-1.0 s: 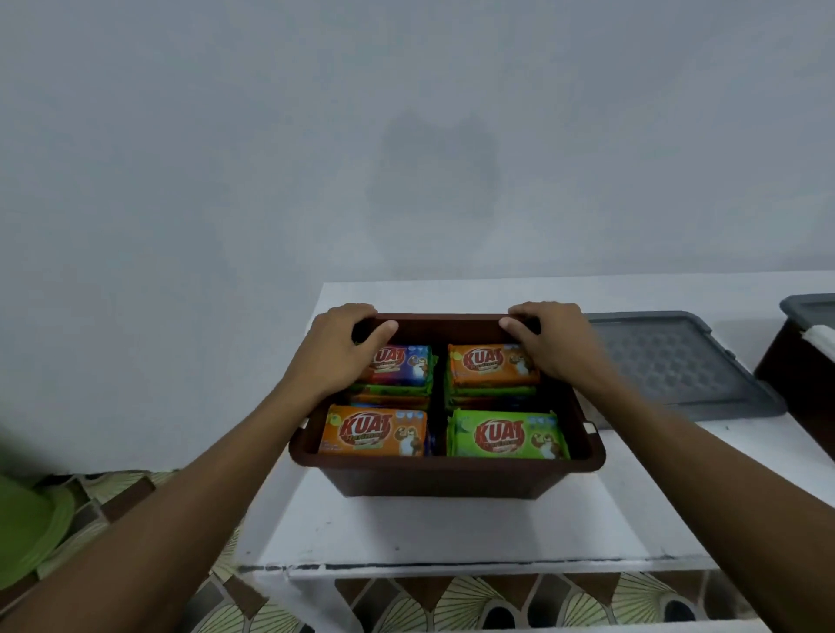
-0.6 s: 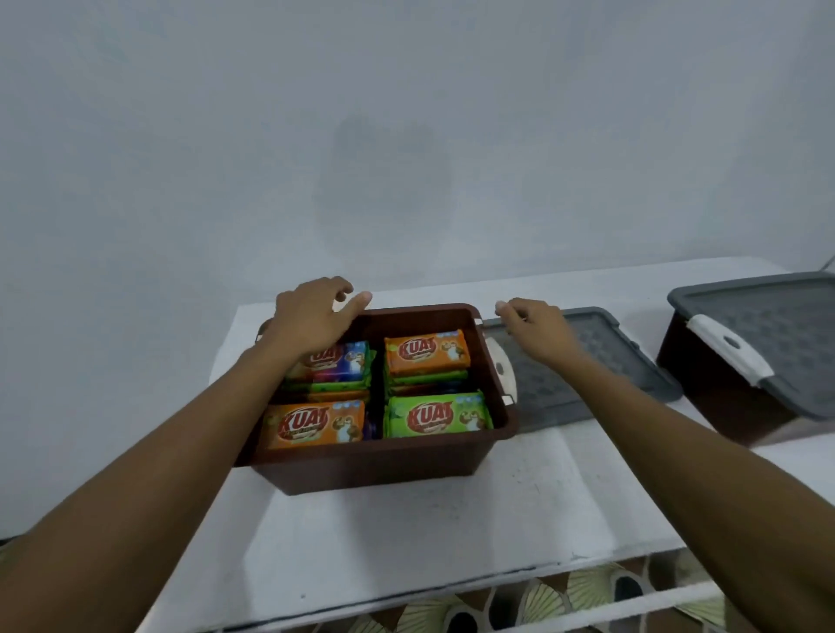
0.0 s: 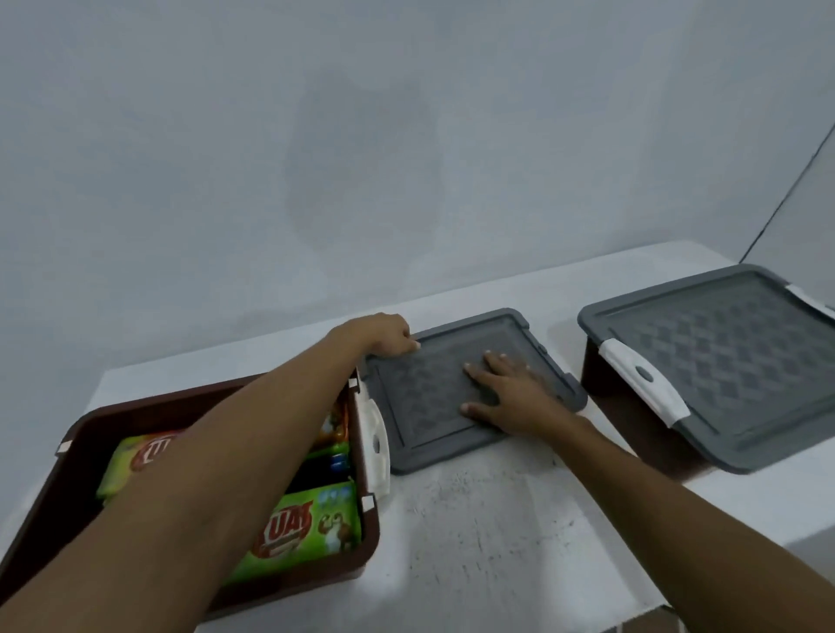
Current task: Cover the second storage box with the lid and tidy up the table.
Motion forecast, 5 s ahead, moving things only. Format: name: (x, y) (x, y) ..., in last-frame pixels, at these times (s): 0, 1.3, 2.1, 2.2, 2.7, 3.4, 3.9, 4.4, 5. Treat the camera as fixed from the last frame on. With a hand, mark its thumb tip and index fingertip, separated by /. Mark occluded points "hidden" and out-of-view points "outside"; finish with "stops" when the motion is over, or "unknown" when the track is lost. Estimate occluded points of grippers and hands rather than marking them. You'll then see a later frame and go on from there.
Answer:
brown storage box holding snack packs: (222, 502) (222, 502) (222, 502) (222, 502) (222, 502) (222, 502) (335, 467) (355, 347) (360, 344)
gray plastic lid: (463, 385) (273, 379) (213, 479) (218, 482) (282, 441) (280, 445) (310, 389) (340, 287) (343, 286)
left hand: (419, 340)/(403, 339) (192, 275)/(205, 248) (78, 471)/(70, 430) (83, 475)/(65, 434) (154, 441)/(98, 417) (173, 455)/(144, 398) (212, 397)/(199, 381) (265, 296)/(262, 288) (306, 313)/(303, 328)
right hand: (462, 405)/(466, 359) (355, 265)/(384, 225) (335, 383)/(358, 350) (332, 386)/(355, 349) (374, 377)/(411, 346) (357, 404)/(381, 352) (406, 354)/(406, 353) (420, 263)/(414, 274) (434, 288)/(443, 291)

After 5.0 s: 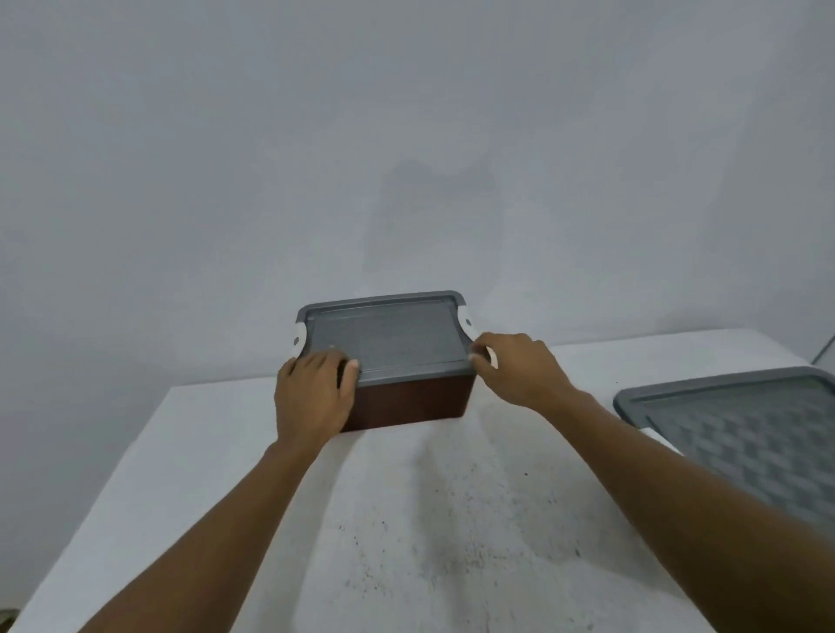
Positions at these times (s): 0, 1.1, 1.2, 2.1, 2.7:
brown storage box with gray lid and white latches: (750, 450) (688, 463) (667, 453) (540, 341) (560, 338)
left hand: (351, 359)/(346, 373) (666, 453)/(637, 436) (665, 450)/(611, 430) (525, 308)/(502, 335) (540, 351)/(520, 348)
right hand: (472, 352)/(480, 354) outside outside/(829, 435) (632, 308)/(633, 324) (578, 353)/(572, 345)

